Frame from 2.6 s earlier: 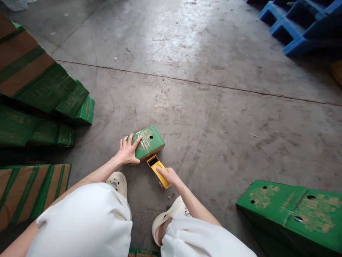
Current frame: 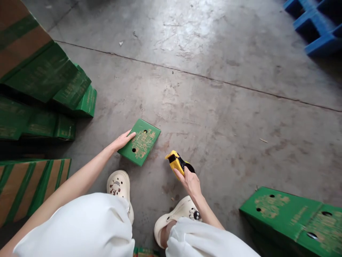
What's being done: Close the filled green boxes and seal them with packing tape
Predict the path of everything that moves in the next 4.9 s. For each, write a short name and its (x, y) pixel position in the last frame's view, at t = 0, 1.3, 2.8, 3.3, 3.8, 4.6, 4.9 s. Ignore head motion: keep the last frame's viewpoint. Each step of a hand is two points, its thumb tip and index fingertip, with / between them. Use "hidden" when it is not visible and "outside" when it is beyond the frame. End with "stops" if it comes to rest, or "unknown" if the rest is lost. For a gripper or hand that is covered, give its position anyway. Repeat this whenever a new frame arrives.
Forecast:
green cardboard box: (140, 142) (140, 145) (78, 133) stops
yellow and black tape dispenser: (180, 165) (183, 174) (183, 174) (183, 174) (183, 174) (185, 173) (195, 175)
green cardboard box: (324, 234) hidden outside (330, 227) (285, 185) (163, 139) (163, 141)
left hand: (136, 134)/(136, 131) (134, 146)/(131, 133) unknown
right hand: (175, 170)/(180, 174) (143, 147)/(146, 144) outside unknown

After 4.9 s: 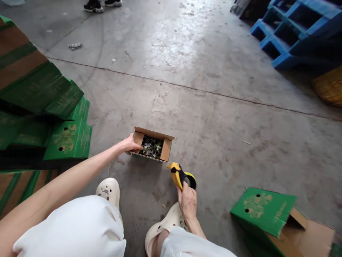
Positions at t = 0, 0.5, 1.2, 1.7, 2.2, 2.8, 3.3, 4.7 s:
yellow and black tape dispenser: (182, 177) (194, 185) stops
green cardboard box: (152, 146) (157, 178) (156, 175) (156, 176) (156, 176) (155, 177) (153, 183) (153, 185)
left hand: (144, 148)/(138, 137) (147, 170)/(142, 155) (142, 158)/(141, 148) (142, 160)/(141, 152) (144, 164)/(145, 152) (144, 163)/(145, 153) (143, 166)/(147, 156) (142, 192)/(152, 161)
right hand: (180, 186)/(180, 182) (177, 181)/(179, 174) (180, 163)/(180, 157) (178, 173)/(185, 163) (168, 176)/(174, 165) (176, 174)/(173, 166) (172, 185)/(165, 174) (161, 189)/(158, 172)

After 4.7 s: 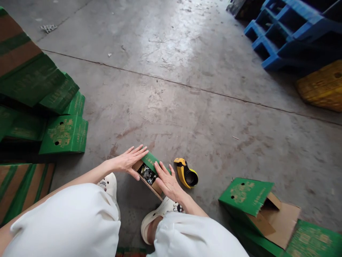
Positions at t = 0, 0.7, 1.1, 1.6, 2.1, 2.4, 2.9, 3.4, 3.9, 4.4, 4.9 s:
yellow and black tape dispenser: (186, 173) (186, 173) (186, 173) (186, 173) (186, 173) (185, 173) (187, 165) (170, 166) (151, 166) (144, 167) (138, 166)
green cardboard box: (149, 175) (150, 172) (150, 172) (152, 170) (154, 168) (153, 168) (154, 168) (148, 169) (147, 167) (143, 169) (139, 168)
left hand: (139, 181)/(148, 153) (145, 168)/(150, 151) (141, 182)/(153, 158) (142, 176)/(150, 160) (140, 172)/(148, 163) (140, 172)/(147, 163) (139, 172)/(148, 163) (140, 172)/(147, 163) (140, 171)/(146, 163) (133, 162)/(141, 158) (132, 153)/(133, 155)
right hand: (156, 179)/(154, 163) (155, 179)/(150, 167) (149, 186)/(150, 166) (154, 185)/(148, 165) (166, 173)/(171, 160) (180, 179)/(187, 179) (186, 166)/(185, 169) unknown

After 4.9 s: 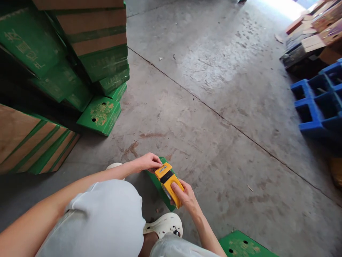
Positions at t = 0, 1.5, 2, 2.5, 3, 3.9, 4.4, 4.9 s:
yellow and black tape dispenser: (170, 185) (173, 188) (174, 187) (175, 188) (178, 190) (187, 207) (202, 237) (201, 232)
green cardboard box: (162, 184) (162, 184) (164, 181) (165, 181) (174, 185) (179, 191) (181, 193) (181, 193)
left hand: (164, 167)/(161, 168) (150, 154)/(150, 155) (154, 159)/(152, 161) (156, 164)/(156, 159) (156, 188)/(172, 167) (159, 192)/(178, 175) (163, 197)/(179, 180) (164, 200)/(182, 185)
right hand: (170, 182)/(168, 184) (173, 184)/(179, 196) (174, 184)/(180, 196) (174, 184)/(180, 196) (174, 186)/(178, 197) (182, 200)/(186, 212) (196, 227)/(201, 242) (196, 224)/(198, 236)

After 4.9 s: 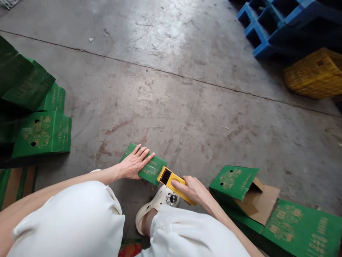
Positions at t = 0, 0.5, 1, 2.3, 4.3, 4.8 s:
yellow and black tape dispenser: (176, 185) (160, 180) (173, 188) (165, 166) (164, 188) (162, 182)
green cardboard box: (144, 163) (127, 160) (128, 159) (129, 158) (138, 163) (139, 163)
left hand: (144, 177)/(155, 155) (134, 176)/(151, 157) (133, 175)/(146, 156) (119, 153)/(119, 155) (131, 146)/(127, 149) (133, 149)/(134, 144)
right hand: (173, 181)/(180, 189) (160, 177)/(166, 182) (169, 188)/(175, 192) (161, 163)/(169, 166) (165, 191)/(168, 194) (160, 183)/(165, 188)

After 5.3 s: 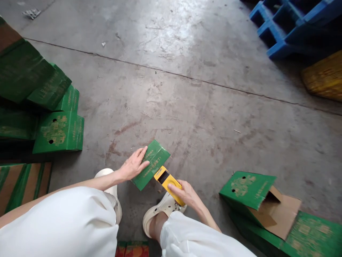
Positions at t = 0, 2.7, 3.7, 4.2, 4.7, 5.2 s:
yellow and black tape dispenser: (170, 185) (161, 180) (132, 142) (150, 158) (150, 163) (168, 186)
green cardboard box: (149, 164) (132, 143) (123, 123) (142, 151) stops
left hand: (146, 158)/(147, 147) (132, 160)/(135, 139) (124, 136)/(124, 118) (137, 156)/(136, 137) (137, 153)/(138, 140) (134, 151)/(137, 138)
right hand: (169, 184)/(173, 190) (159, 176)/(163, 185) (129, 142)/(135, 148) (147, 156)/(153, 164) (152, 163)/(156, 171) (167, 189)/(169, 196)

